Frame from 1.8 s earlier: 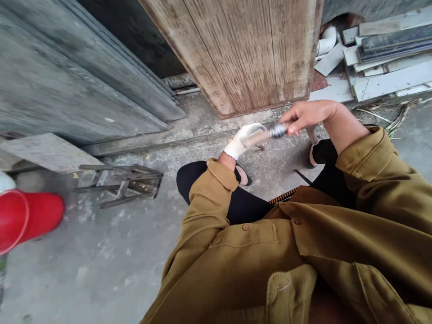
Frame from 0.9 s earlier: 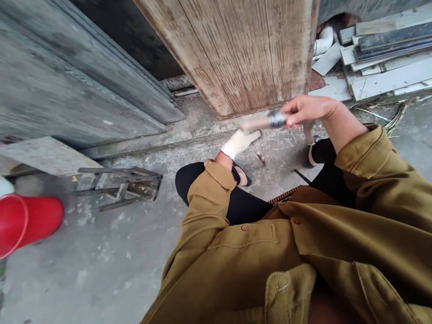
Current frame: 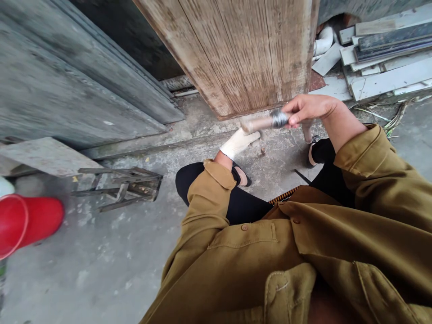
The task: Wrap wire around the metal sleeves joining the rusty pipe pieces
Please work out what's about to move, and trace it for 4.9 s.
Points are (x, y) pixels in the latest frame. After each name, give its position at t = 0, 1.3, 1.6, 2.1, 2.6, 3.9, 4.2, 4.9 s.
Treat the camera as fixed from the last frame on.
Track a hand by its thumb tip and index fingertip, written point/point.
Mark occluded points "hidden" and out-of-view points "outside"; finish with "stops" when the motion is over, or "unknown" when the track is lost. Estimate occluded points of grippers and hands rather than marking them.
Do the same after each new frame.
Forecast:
thick bent pipe with wire-wrapped sleeve: (279, 119) (279, 115) (279, 123) (279, 118) (279, 123) (278, 96) (284, 147) (278, 121)
thin rusty pipe with metal sleeve: (261, 147) (265, 151) (254, 147) (268, 151) hidden (264, 151) (259, 148) (259, 156)
left hand: (265, 133)/(264, 139) (270, 144)/(269, 148) (262, 136)/(261, 139) (271, 146)/(269, 149) unknown
right hand: (288, 128)/(288, 127) (279, 126)/(287, 122) (286, 133)/(288, 130) (284, 126)/(288, 123) (290, 129)/(288, 129) (279, 107)/(287, 106) (293, 152)/(298, 146) (282, 128)/(287, 124)

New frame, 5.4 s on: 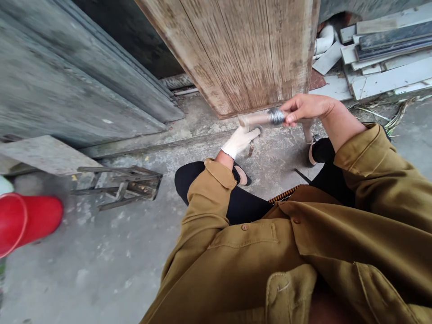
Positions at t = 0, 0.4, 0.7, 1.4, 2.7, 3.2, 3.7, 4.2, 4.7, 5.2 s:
thick bent pipe with wire-wrapped sleeve: (276, 116) (280, 116) (281, 139) (284, 144) (277, 117) (284, 150) (273, 94) (278, 129) (276, 103) (277, 97)
thin rusty pipe with metal sleeve: (252, 146) (257, 154) (255, 149) (256, 155) hidden (260, 149) (262, 146) (261, 148) (266, 148) (255, 145)
left hand: (263, 130)/(262, 135) (269, 143)/(269, 146) (260, 133)/(260, 136) (265, 141)/(266, 143) unknown
right hand: (282, 126)/(287, 124) (283, 125)/(290, 121) (286, 144)/(291, 137) (291, 147)/(293, 142) (280, 125)/(284, 125) (290, 151)/(293, 147) (274, 106)/(278, 111) (284, 139)/(285, 136) (276, 112)/(284, 112) (279, 113)/(282, 113)

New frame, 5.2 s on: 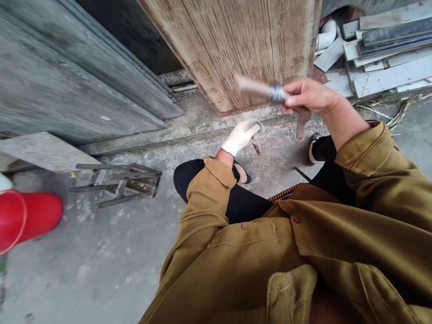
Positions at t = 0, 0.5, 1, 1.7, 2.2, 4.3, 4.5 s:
thick bent pipe with wire-wrapped sleeve: (277, 94) (282, 149) (280, 93) (281, 113) (276, 90) (273, 173) (275, 175)
thin rusty pipe with metal sleeve: (255, 143) (260, 146) (257, 152) (252, 161) (250, 144) (271, 160) (279, 148)
left hand: (263, 127)/(262, 132) (265, 137)/(265, 140) unknown
right hand: (280, 110)/(283, 110) (290, 148)/(290, 145) (281, 103)/(285, 107) (282, 131)/(288, 127) (275, 106)/(286, 106) (274, 167)/(276, 165) (274, 152)/(281, 151)

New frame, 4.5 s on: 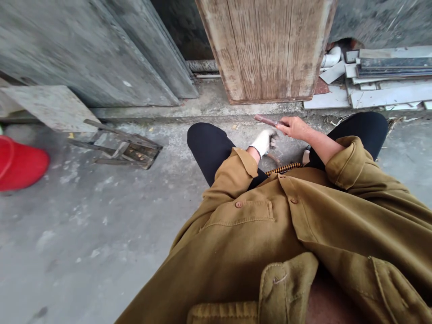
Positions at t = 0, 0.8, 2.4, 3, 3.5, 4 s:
thin rusty pipe with metal sleeve: (279, 125) (286, 136) (289, 144) (290, 116) (285, 123) (286, 142)
left hand: (276, 130)/(274, 135) (276, 140)/(277, 141) (273, 140)/(275, 141) (278, 145)/(279, 148) (275, 135)/(276, 139) (272, 130)/(274, 133)
right hand: (274, 127)/(281, 129) (287, 139)/(289, 138) (289, 151)/(292, 148) (291, 120)/(292, 120) (286, 130)/(286, 132) (291, 142)/(290, 141)

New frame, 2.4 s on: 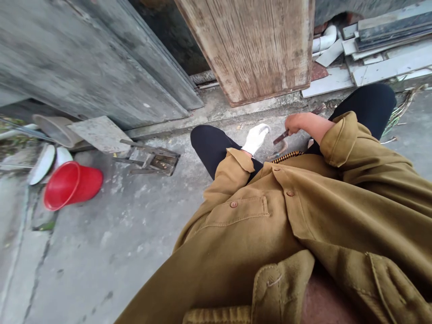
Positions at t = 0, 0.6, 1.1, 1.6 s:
thin rusty pipe with metal sleeve: (286, 133) (283, 105) (275, 112) (282, 131)
left hand: (268, 132)/(270, 132) (274, 136)/(276, 138) (270, 126)/(272, 130) (266, 122)/(269, 124)
right hand: (287, 141)/(290, 137) (284, 109)/(287, 108) (277, 119)/(278, 121) (285, 131)/(286, 129)

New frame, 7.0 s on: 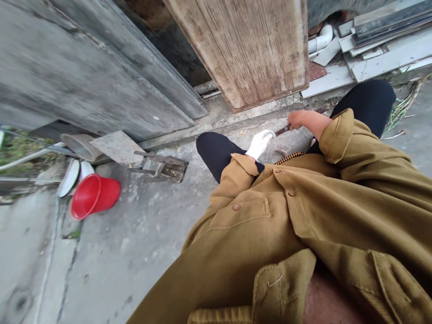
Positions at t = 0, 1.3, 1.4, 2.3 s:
thin rusty pipe with metal sleeve: (287, 128) (276, 116) (281, 98) (278, 104)
right hand: (292, 131)/(292, 130) (278, 122)/(280, 125) (280, 103)/(281, 108) (278, 111)/(279, 114)

